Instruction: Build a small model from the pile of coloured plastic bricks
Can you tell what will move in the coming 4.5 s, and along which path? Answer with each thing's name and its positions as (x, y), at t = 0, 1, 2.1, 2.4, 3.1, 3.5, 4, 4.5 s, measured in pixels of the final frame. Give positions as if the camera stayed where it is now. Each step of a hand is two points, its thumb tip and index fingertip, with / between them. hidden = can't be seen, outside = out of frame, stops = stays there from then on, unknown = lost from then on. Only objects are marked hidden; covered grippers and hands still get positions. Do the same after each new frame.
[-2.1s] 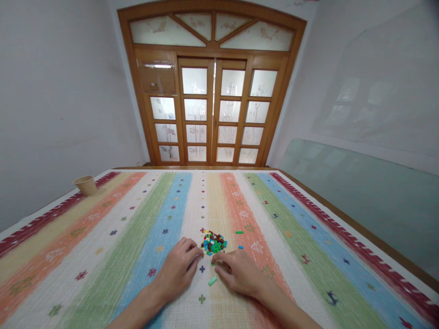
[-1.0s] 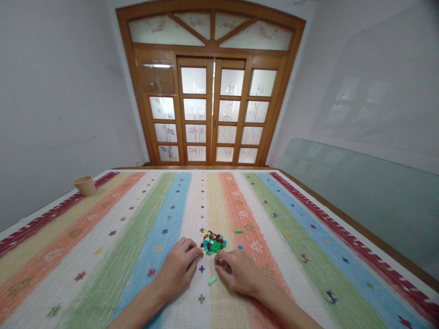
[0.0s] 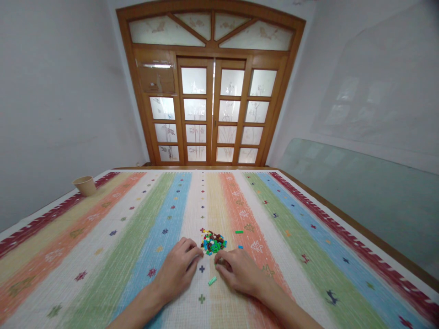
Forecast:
right hand: (218, 268)/(215, 266) (219, 265)/(217, 264) (216, 274)/(212, 274) (217, 274)/(211, 276) (216, 280)/(209, 283) (217, 267)/(211, 266) (219, 262)/(214, 262) (217, 266)/(213, 266)

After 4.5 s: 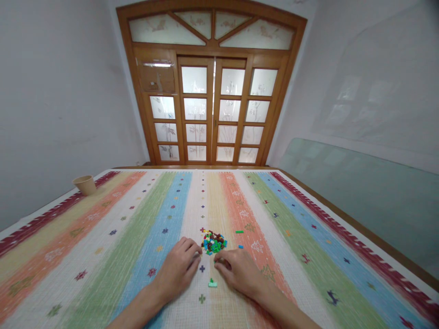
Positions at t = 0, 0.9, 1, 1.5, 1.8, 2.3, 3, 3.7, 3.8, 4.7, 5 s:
small blue brick: (219, 256) (219, 256) (219, 256) (219, 256) (219, 256) (219, 255) (219, 255) (231, 239) (234, 237) (236, 241) (237, 244)
right hand: (217, 266)/(214, 266) (217, 271)/(213, 272) (218, 272)/(213, 273) (218, 278)/(212, 279) (218, 280)/(212, 281) (219, 266)/(214, 267) (221, 258)/(220, 255) (232, 241)/(232, 241) (235, 239)/(234, 239) (239, 244)/(235, 244) (240, 247)/(235, 246)

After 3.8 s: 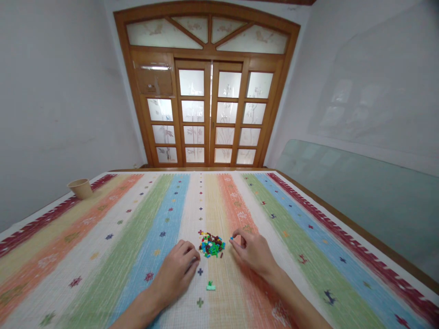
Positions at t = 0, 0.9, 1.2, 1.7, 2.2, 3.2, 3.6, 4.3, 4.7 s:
small blue brick: (232, 239) (234, 243) (235, 246) (235, 248) (235, 248) (234, 248) (234, 248) (236, 246) (238, 247)
right hand: (233, 241)/(232, 241) (237, 246)/(233, 246) (238, 249)/(233, 248) (241, 251)/(233, 248) (242, 250)/(231, 246) (238, 249)/(227, 247) (236, 251)/(226, 249) (241, 251)/(230, 249) (243, 251)/(233, 250)

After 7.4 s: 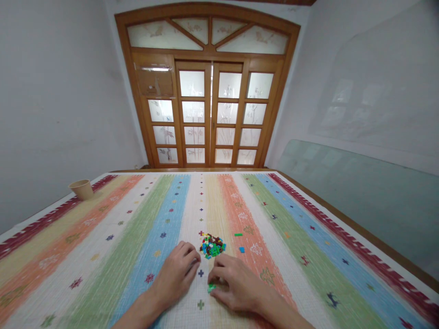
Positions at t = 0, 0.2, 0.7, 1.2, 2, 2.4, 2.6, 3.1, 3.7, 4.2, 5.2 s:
long light green brick: (211, 289) (211, 288) (212, 287) (212, 286) (212, 285) (212, 285) (212, 285) (213, 283) (212, 282) (219, 264) (237, 239)
right hand: (212, 297)/(209, 287) (213, 295)/(208, 286) (215, 294)/(210, 287) (216, 293)/(210, 287) (215, 293)/(210, 287) (214, 293)/(209, 285) (214, 292)/(210, 285) (218, 288)/(214, 281) (219, 286)/(216, 283) (224, 266)/(222, 265) (242, 240)/(238, 240)

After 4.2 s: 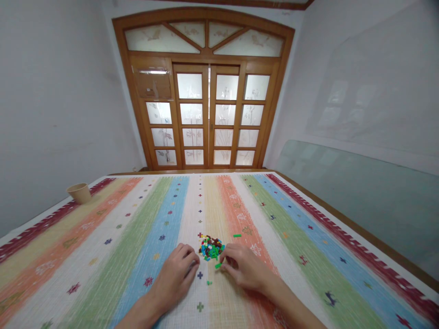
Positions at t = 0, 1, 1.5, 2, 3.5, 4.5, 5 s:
long light green brick: (218, 266) (236, 240) (237, 241) (237, 241) (236, 236) stops
right hand: (223, 267)/(221, 266) (241, 241)/(237, 241) (242, 242)/(239, 243) (241, 241)/(238, 243) (241, 242)/(236, 238) (224, 257)/(219, 256) (212, 292)/(203, 286)

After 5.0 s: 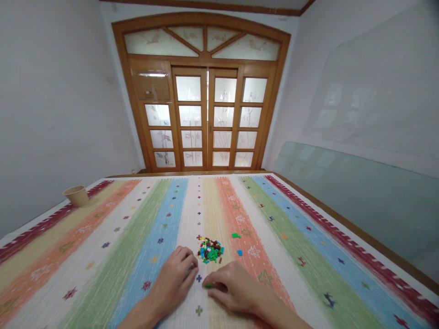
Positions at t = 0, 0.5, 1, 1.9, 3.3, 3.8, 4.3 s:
small green brick: (208, 286) hidden hidden (235, 241) (235, 239) hidden hidden
right hand: (211, 295)/(202, 290) (212, 285)/(206, 286) (217, 272)/(211, 273) (238, 245)/(234, 245) (236, 239)/(236, 248) stops

